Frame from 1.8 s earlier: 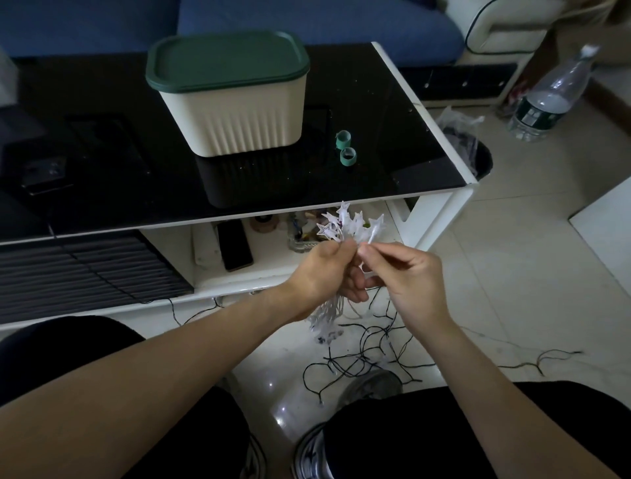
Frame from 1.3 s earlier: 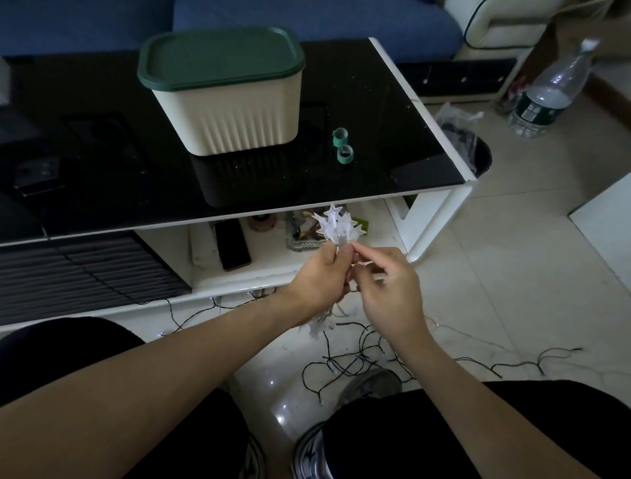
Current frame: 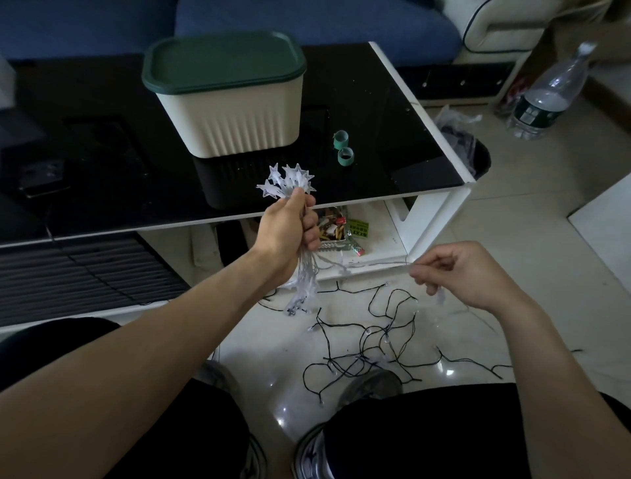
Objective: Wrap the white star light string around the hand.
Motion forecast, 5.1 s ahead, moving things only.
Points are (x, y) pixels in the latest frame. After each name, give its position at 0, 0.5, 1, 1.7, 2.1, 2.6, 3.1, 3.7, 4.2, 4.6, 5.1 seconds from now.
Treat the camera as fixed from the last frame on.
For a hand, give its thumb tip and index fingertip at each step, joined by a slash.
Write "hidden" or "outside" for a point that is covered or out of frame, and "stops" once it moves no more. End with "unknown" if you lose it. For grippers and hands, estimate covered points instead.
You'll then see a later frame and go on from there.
white star light string: (299, 232) (330, 257) (334, 283) (336, 275) (341, 272) (324, 258) (314, 229) (306, 237) (272, 229) (293, 243) (308, 248)
left hand: (300, 192)/(311, 206) (340, 232)/(350, 248) (353, 254)/(352, 267) (355, 249)/(359, 266) (355, 246)/(372, 269) (341, 229)/(347, 250) (308, 201)/(328, 214) (300, 195)/(315, 209) (272, 200)/(286, 207) (298, 214)/(303, 217) (315, 218)/(325, 233)
right hand: (409, 272)/(412, 274) (372, 279)/(372, 275) (373, 316)/(368, 279) (386, 251)/(389, 242) (372, 258)/(361, 245) (346, 274)/(359, 228) (408, 280)/(413, 282) (370, 282)/(378, 290) (417, 275)/(435, 288) (413, 283)/(412, 282) (393, 269)/(405, 282)

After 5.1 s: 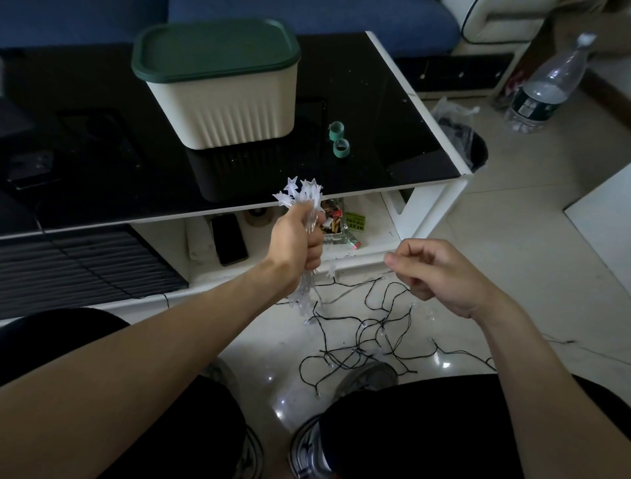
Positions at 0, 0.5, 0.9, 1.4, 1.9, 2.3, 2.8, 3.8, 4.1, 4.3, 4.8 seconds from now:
white star light string: (302, 240) (314, 245) (318, 241) (337, 260) (338, 268) (339, 270) (322, 249) (313, 238) (331, 272) (329, 282) (319, 260)
left hand: (310, 210)/(319, 224) (325, 215)/(329, 228) (332, 219)/(342, 235) (349, 234)/(368, 262) (356, 242)/(365, 273) (357, 249)/(364, 262) (332, 223)/(346, 244) (313, 199)/(325, 218) (341, 238)/(348, 258) (347, 248)/(347, 265) (333, 228)/(338, 244)
right hand: (387, 260)/(399, 274) (393, 301)/(367, 257) (393, 239)/(367, 250) (361, 255)/(360, 254) (360, 250)/(362, 243) (363, 251)/(363, 248) (341, 267)/(355, 218) (385, 268)/(381, 273) (353, 285)/(357, 280) (343, 295)/(363, 270) (371, 276)/(372, 288)

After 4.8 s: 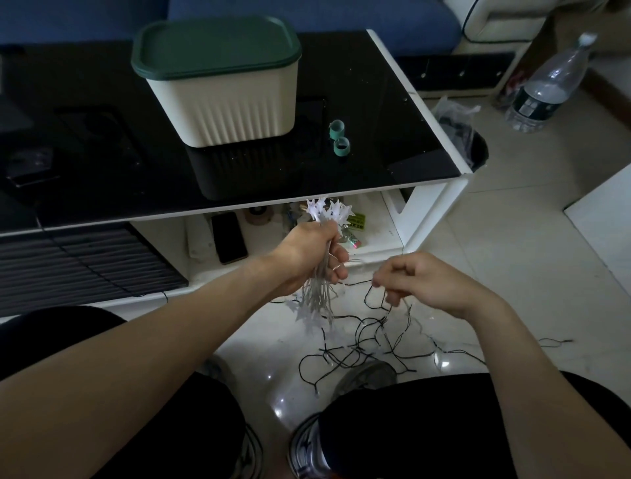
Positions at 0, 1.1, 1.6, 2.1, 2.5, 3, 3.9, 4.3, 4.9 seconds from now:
white star light string: (319, 259) (334, 257) (321, 248) (309, 224) (298, 229) (283, 231) (333, 249) (340, 268) (328, 263)
left hand: (333, 227)/(338, 242) (357, 236)/(345, 262) (322, 212)/(334, 232) (296, 179)/(312, 199) (291, 184)/(302, 203) (271, 185)/(286, 202) (351, 222)/(363, 256) (367, 236)/(369, 263) (352, 229)/(349, 251)
right hand: (371, 274)/(372, 287) (362, 247)/(360, 240) (357, 253)/(357, 244) (364, 275)/(366, 260) (404, 263)/(416, 271) (429, 247)/(441, 224) (378, 251)/(365, 250) (370, 245)/(374, 242) (355, 270)/(350, 229)

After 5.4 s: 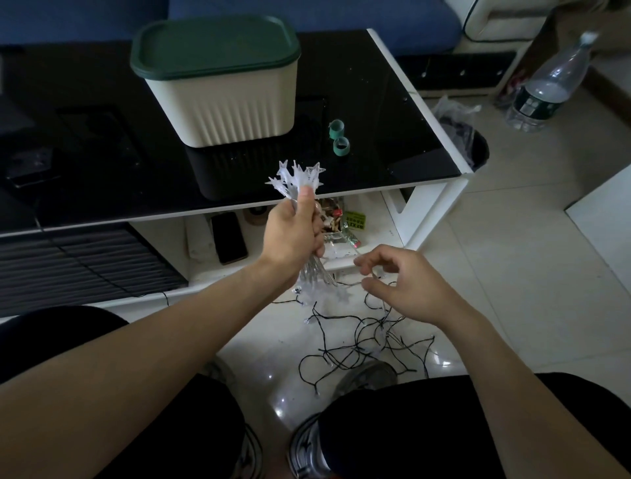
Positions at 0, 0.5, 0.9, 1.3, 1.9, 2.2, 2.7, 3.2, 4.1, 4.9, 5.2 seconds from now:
white star light string: (308, 232) (307, 228) (316, 229) (284, 226) (278, 230) (289, 240) (311, 243) (331, 250) (322, 237) (284, 230) (262, 219)
left hand: (309, 186)/(316, 218) (304, 181)/(327, 209) (316, 184)/(335, 224) (274, 175)/(290, 204) (281, 196)/(281, 208) (294, 211)/(293, 219) (320, 215)/(332, 234) (342, 222)/(353, 245) (314, 201)/(335, 221) (266, 199)/(272, 206) (249, 201)/(260, 191)
right hand: (361, 279)/(360, 274) (376, 286)/(374, 281) (386, 267)/(390, 270) (397, 281)/(422, 267) (484, 246)/(453, 265) (462, 260)/(436, 235) (398, 249)/(379, 213) (361, 268)/(353, 225) (357, 268)/(359, 246) (410, 269)/(416, 274) (424, 269)/(422, 257)

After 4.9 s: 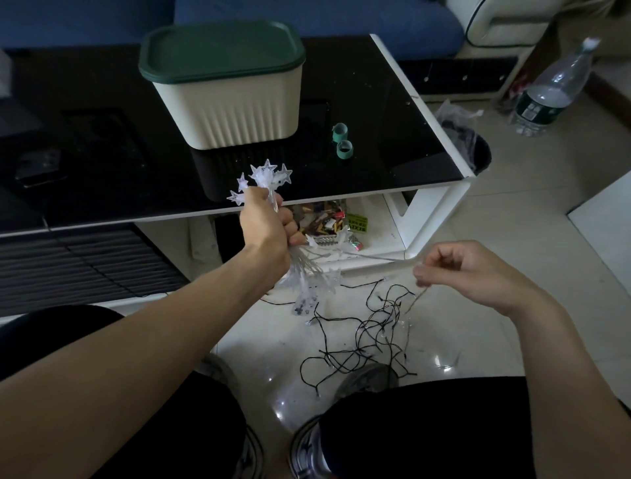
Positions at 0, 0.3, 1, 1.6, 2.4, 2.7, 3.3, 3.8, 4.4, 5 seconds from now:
white star light string: (288, 232) (266, 220) (298, 225) (343, 258) (350, 250) (345, 245) (322, 240) (312, 232) (320, 236) (317, 236)
left hand: (270, 201)/(276, 207) (253, 203)/(265, 193) (294, 184)/(307, 203) (357, 227)/(370, 258) (367, 252)/(350, 264) (363, 235)/(362, 261) (335, 212)/(335, 224) (325, 211)/(332, 231) (332, 205)/(337, 225) (330, 207)/(334, 224)
right hand: (412, 272)/(419, 277) (426, 271)/(424, 259) (428, 245)/(410, 226) (380, 247)/(393, 242) (376, 244)/(374, 244) (386, 232)/(367, 237) (352, 292)/(357, 278) (377, 266)/(381, 268) (362, 285)/(363, 289) (361, 275)/(361, 280)

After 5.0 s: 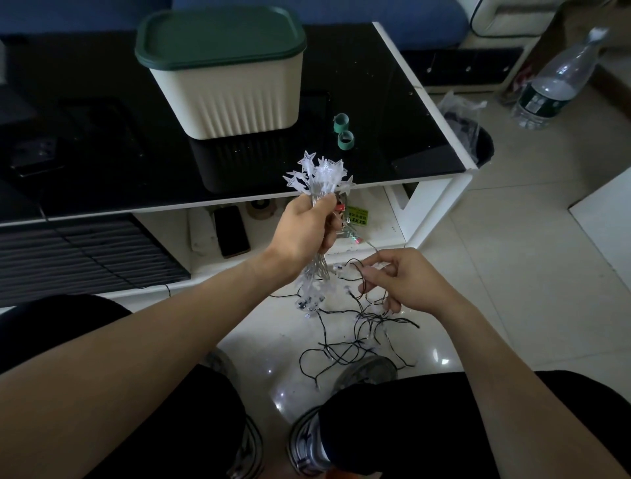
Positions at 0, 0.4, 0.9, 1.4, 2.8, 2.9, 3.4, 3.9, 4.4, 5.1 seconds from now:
white star light string: (317, 227) (308, 220) (269, 215) (249, 219) (217, 177) (202, 171) (215, 162) (186, 151) (175, 150) (189, 149)
left hand: (331, 198)/(334, 215) (315, 191)/(327, 214) (267, 189)/(270, 192) (241, 195)/(248, 193) (230, 126)/(243, 156) (216, 122)/(218, 147) (216, 108)/(229, 139) (169, 102)/(191, 120) (145, 95)/(165, 111) (173, 97)/(197, 117)
right hand: (361, 267)/(361, 272) (384, 264)/(390, 268) (388, 258)/(399, 262) (430, 251)/(410, 240) (221, 106)/(236, 115) (215, 113)/(217, 111) (220, 167)/(216, 98) (233, 152)/(243, 161) (271, 164)/(275, 168) (278, 163)/(281, 165)

